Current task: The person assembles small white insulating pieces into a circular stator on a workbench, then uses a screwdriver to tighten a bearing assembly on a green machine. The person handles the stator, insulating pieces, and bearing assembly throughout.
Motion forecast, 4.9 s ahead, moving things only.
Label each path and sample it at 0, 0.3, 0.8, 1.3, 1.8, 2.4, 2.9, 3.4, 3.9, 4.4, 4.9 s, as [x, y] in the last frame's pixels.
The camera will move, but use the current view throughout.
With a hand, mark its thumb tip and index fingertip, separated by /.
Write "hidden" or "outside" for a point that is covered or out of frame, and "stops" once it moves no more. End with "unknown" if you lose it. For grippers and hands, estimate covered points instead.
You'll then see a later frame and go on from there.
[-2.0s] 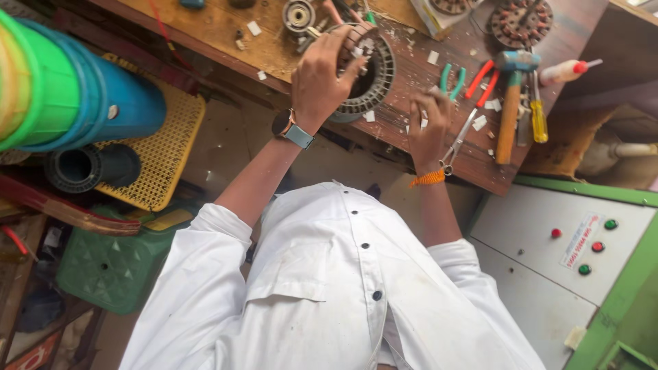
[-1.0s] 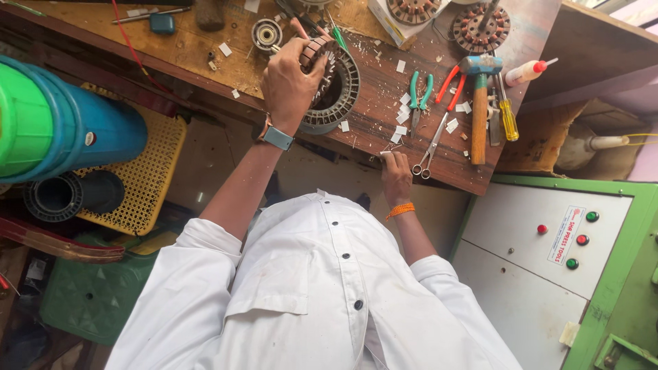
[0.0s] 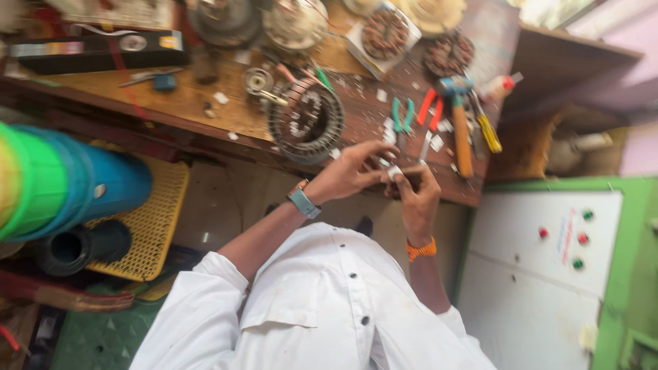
small white insulating piece: [394, 173] [383, 166] [348, 168] [368, 171] [373, 155] [394, 152] [406, 152] [396, 139] [380, 143] [422, 130] [430, 127]
steel scissors: [425, 149] [425, 149] [414, 192] [391, 231] [424, 204] [451, 184] [467, 165] [481, 151] [519, 105] stops
left hand: [387, 176]/[398, 151] [378, 169]/[379, 161] [349, 170]/[346, 166] [368, 173]/[368, 166] [375, 156]/[375, 154] [397, 153]/[397, 151] [404, 147]/[409, 147] [392, 143]/[392, 129] [375, 142]/[377, 140] [416, 134]/[415, 129] [427, 129]/[423, 128]
right hand: [397, 172]/[400, 175] [410, 172]/[411, 175] [406, 210]/[426, 195] [374, 259]/[347, 236] [388, 242]/[367, 229] [403, 235]/[396, 228] [424, 228]/[419, 220] [440, 180]/[456, 176] [432, 154]/[430, 148] [424, 134]/[429, 131] [432, 130]/[437, 124]

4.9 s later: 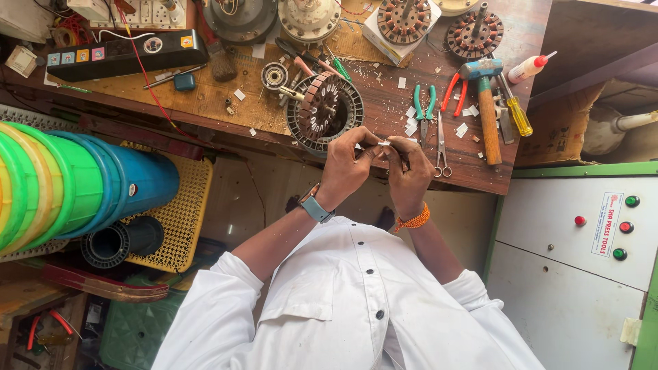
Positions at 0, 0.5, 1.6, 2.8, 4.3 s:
brown slotted stator with shaft and white inserts: [320, 104] [320, 104] [320, 104] [356, 84] [345, 90]
small blue case: [185, 81] [185, 81] [185, 81] [185, 81] [232, 73]
left hand: [379, 146]/[374, 145] [374, 137]/[371, 136] [398, 159]/[377, 153] [360, 105]/[346, 76] [233, 58]/[208, 56]
right hand: [386, 146]/[391, 140] [388, 133]/[396, 122] [395, 153]/[395, 147] [370, 83]/[371, 82] [495, 167]/[496, 167]

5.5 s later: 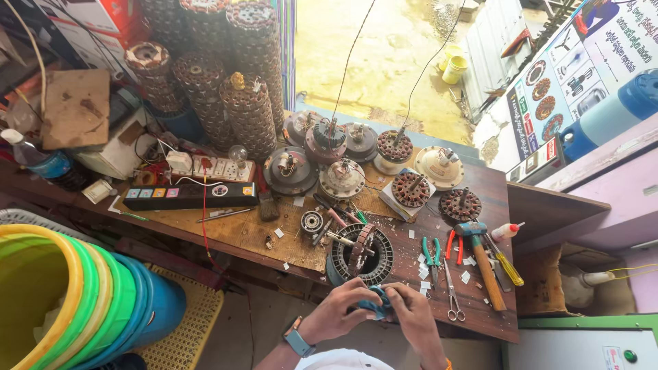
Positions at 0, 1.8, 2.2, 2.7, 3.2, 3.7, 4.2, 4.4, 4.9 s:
brown slotted stator with shaft and white inserts: [362, 248] [362, 248] [362, 248] [362, 248] [362, 248] [362, 248] [362, 248] [337, 273] [308, 243]
small blue case: [374, 301] [391, 318] [387, 300] [393, 300] [371, 309] [234, 242] [225, 246] [225, 246] hidden
left hand: [372, 318]/[374, 303] [379, 328]/[380, 310] [378, 314]/[378, 295] [385, 318]/[387, 297] [367, 325]/[364, 289] [239, 230]/[231, 227] [275, 251]/[277, 246] [340, 294]/[331, 263] [313, 211]/[313, 204]

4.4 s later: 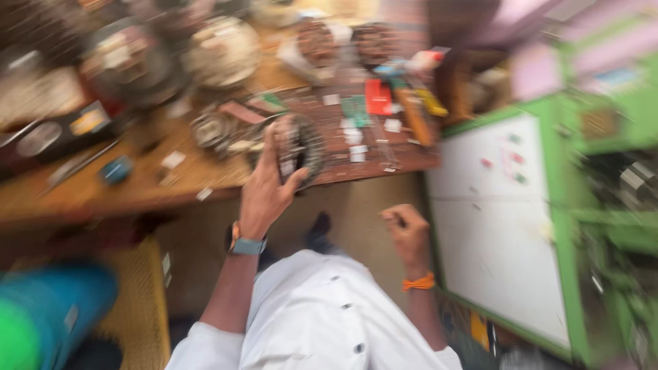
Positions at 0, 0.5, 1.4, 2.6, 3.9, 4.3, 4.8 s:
brown slotted stator with shaft and white inserts: [286, 149] [220, 125] outside outside stops
left hand: [288, 166]/[263, 138] [210, 83]/[204, 73] [597, 252]/[581, 257] [537, 167]/[534, 171] [538, 169]/[534, 168] [534, 172]/[536, 167] [559, 159]/[562, 149]
right hand: [387, 213]/[386, 215] [410, 257]/[400, 254] outside outside [602, 326]/[609, 332] [610, 326]/[617, 330] [641, 339]/[639, 347]

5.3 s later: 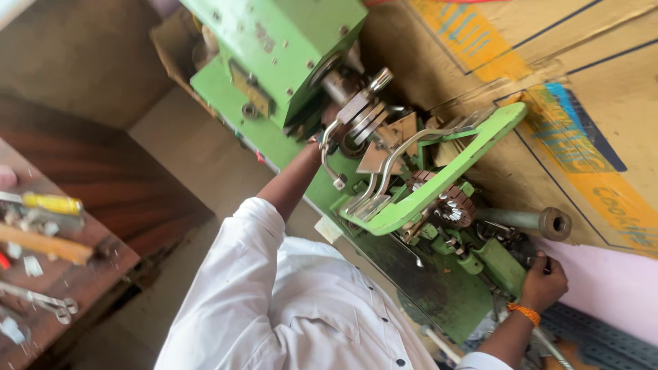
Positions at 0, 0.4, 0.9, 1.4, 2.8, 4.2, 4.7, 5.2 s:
round metal bearing assembly with rods: hidden [300, 150] [357, 275] [415, 287] [421, 286] [421, 286] [416, 286] [401, 281]
thin dark hex key: hidden hidden hidden hidden hidden [403, 310] [404, 312] [389, 306]
left hand: [364, 107]/[356, 92] [309, 147]/[295, 135] [349, 284]/[361, 264] [408, 297]/[428, 279] [284, 201]/[285, 206] [392, 313]/[381, 313] [400, 290]/[417, 276] [395, 277]/[408, 273]
right hand: [543, 251]/[545, 253] [541, 246]/[544, 247] [559, 272]/[549, 270] [449, 301]/[442, 300] [361, 237]/[366, 221] [408, 326]/[415, 309] [416, 308]/[416, 300] [406, 295]/[402, 291]

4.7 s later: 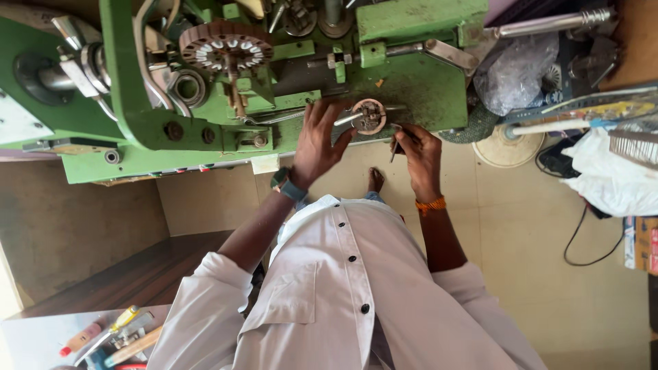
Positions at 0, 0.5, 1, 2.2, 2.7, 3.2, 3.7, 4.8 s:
round metal bearing assembly with rods: [368, 116] [362, 126] [371, 138] [359, 130] [364, 134] [364, 142] [359, 142] [364, 144]
thin dark hex key: [395, 145] [380, 154] [409, 149] [382, 142] [386, 143] [400, 136] [415, 128] [387, 138]
left hand: [357, 134]/[353, 108] [350, 129]/[355, 114] [360, 130]/[381, 130] [355, 142]/[359, 116] [369, 144]/[366, 120] [369, 152]/[362, 126] [364, 159]/[366, 120] [368, 160]/[368, 131]
right hand: [397, 131]/[397, 124] [380, 131]/[379, 132] [417, 134]/[412, 135] [375, 130]/[379, 137] [380, 137]/[381, 147] [378, 147]/[378, 143] [437, 124]/[436, 125] [400, 134]/[401, 141]

